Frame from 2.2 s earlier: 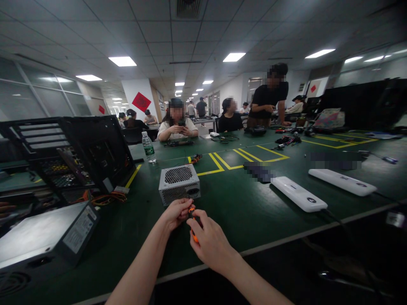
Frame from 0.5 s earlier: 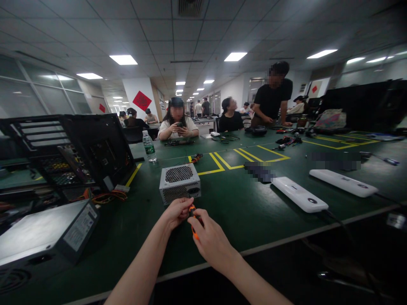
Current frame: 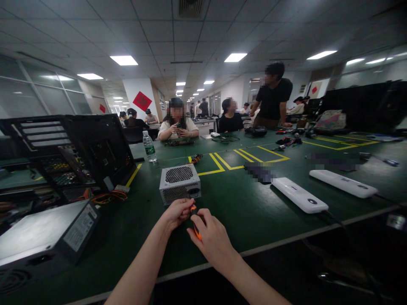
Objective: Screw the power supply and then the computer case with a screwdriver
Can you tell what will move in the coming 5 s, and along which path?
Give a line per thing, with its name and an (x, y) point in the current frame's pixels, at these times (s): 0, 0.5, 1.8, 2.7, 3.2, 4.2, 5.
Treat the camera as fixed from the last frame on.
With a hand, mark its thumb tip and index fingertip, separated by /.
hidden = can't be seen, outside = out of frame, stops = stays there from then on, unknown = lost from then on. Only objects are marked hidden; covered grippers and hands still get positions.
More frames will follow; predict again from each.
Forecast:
orange and black screwdriver: (195, 222) (194, 220) (197, 224) (204, 217) (197, 221) stops
left hand: (195, 200)/(193, 204) (195, 197)/(192, 205) (194, 200)/(196, 199) (192, 201)/(194, 195) stops
right hand: (195, 228)/(193, 220) (196, 228)/(190, 221) (198, 227)/(192, 220) (204, 222)/(198, 213) (200, 227)/(193, 220) (196, 223)/(196, 215) (198, 223)/(197, 220)

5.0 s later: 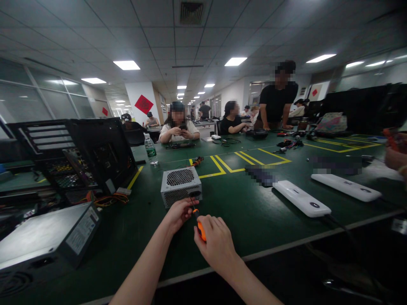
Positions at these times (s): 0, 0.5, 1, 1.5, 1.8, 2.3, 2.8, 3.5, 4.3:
left hand: (193, 205)/(196, 199) (193, 204)/(196, 199) (194, 201)/(195, 200) (195, 202)/(195, 200) (196, 200)/(194, 207) stops
right hand: (199, 227)/(198, 223) (196, 226)/(199, 215) (199, 231)/(196, 228) (199, 227)/(197, 225) (201, 230)/(196, 227) (198, 227)/(196, 219) stops

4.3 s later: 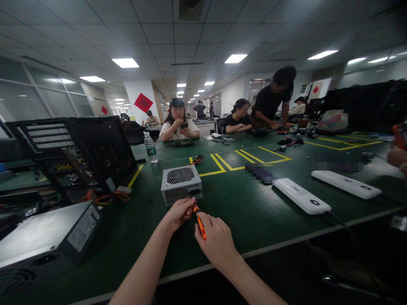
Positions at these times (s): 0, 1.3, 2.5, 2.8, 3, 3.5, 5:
orange and black screwdriver: (198, 220) (199, 220) (203, 218) (202, 221) (214, 211) (209, 176) (65, 215)
gray power supply with honeycomb grille: (181, 184) (181, 184) (181, 184) (181, 184) (181, 184) (182, 184) (27, 218)
bundle of multicolored power cables: (198, 159) (198, 159) (198, 159) (198, 159) (198, 159) (198, 159) (121, 177)
left hand: (197, 198)/(195, 205) (197, 199)/(194, 206) (193, 195)/(192, 203) (190, 199)/(194, 198) (190, 201)/(193, 199) (160, 187)/(156, 186) outside
right hand: (200, 225)/(197, 218) (199, 227)/(197, 217) (200, 220)/(196, 212) (200, 226)/(194, 218) (209, 215)/(204, 210) (203, 177)/(203, 178) (49, 213)/(62, 209)

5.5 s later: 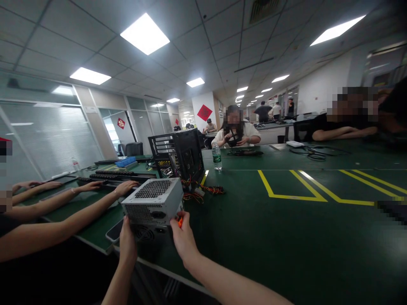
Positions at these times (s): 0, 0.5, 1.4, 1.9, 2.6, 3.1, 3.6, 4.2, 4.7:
orange and black screwdriver: (181, 220) (190, 226) (214, 179) (214, 184) (211, 201) (217, 173) (197, 163) (223, 154) (228, 153)
black computer case: (178, 158) (178, 158) (178, 158) (178, 158) (178, 158) (179, 156) (181, 155) (203, 155) (207, 156)
bundle of multicolored power cables: (209, 189) (209, 189) (209, 189) (201, 185) (198, 194) (200, 192) (200, 192) (200, 192) (193, 191)
right hand: (174, 220)/(176, 216) (186, 230)/(185, 223) (215, 184)/(212, 179) (213, 190)/(212, 184) (211, 205)/(208, 201) (213, 176)/(213, 180) (189, 166)/(194, 161) (217, 156)/(217, 151) (223, 155)/(222, 150)

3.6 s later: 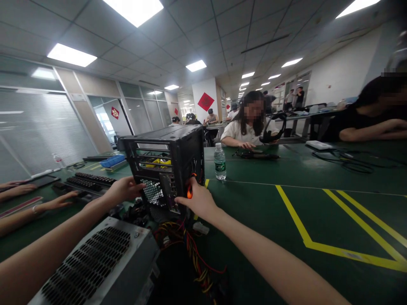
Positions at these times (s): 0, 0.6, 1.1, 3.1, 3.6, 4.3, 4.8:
orange and black screwdriver: (189, 191) (232, 174) (241, 173) hidden hidden hidden hidden
black computer case: (165, 174) (201, 174) (207, 174) (364, 245) (364, 250) stops
bundle of multicolored power cables: (193, 254) (193, 254) (182, 245) (185, 241) (188, 244) stops
left hand: (148, 185)/(144, 185) (185, 187)/(184, 187) (217, 252)/(222, 231) (241, 291)/(240, 275) (244, 294)/(242, 287) outside outside
right hand: (175, 200)/(186, 186) (223, 179)/(222, 167) (233, 179)/(231, 167) outside unknown

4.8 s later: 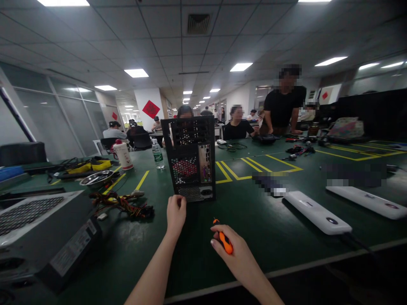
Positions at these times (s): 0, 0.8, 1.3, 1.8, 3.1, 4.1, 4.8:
orange and black screwdriver: (222, 238) (223, 189) (221, 222) (210, 249) (229, 228) (227, 223) (226, 223)
left hand: (183, 200)/(183, 201) (178, 200)/(179, 203) (189, 199)/(190, 200) (194, 201)/(197, 206) (195, 202)/(197, 206) (210, 202)/(210, 197) (211, 201)/(211, 196)
right hand: (216, 242)/(213, 233) (219, 192)/(218, 186) (219, 225)/(214, 217) (209, 262)/(201, 242) (227, 231)/(221, 220) (224, 224)/(219, 214) (223, 223)/(218, 214)

